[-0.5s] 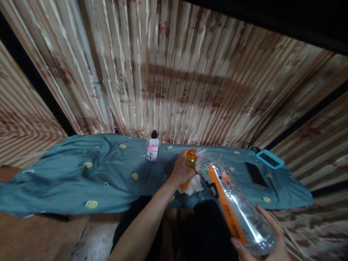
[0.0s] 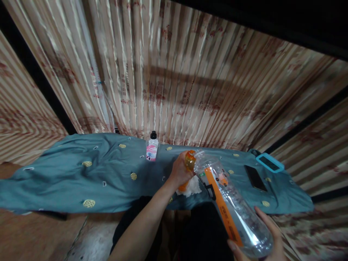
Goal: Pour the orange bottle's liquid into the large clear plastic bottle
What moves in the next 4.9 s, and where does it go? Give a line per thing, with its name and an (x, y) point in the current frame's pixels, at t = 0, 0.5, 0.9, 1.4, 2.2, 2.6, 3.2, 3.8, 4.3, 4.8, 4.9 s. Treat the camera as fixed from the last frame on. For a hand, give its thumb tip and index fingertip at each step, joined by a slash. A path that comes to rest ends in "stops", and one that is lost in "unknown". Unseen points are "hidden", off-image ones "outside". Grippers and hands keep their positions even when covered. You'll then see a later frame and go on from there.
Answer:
left hand: (200, 168)/(196, 156) (201, 166)/(198, 155) (201, 165)/(197, 155) (200, 164)/(196, 154) (199, 164)/(196, 154) (198, 163)/(196, 154) (197, 159)/(196, 153) (197, 159)/(193, 154) (197, 160)/(194, 153) stops
right hand: (231, 233)/(257, 209) (233, 233)/(259, 209) (236, 235)/(263, 209) (237, 235)/(263, 208) (238, 236)/(263, 208) (240, 233)/(264, 207) (239, 235)/(263, 207) (239, 233)/(262, 207) (240, 233)/(263, 207) stops

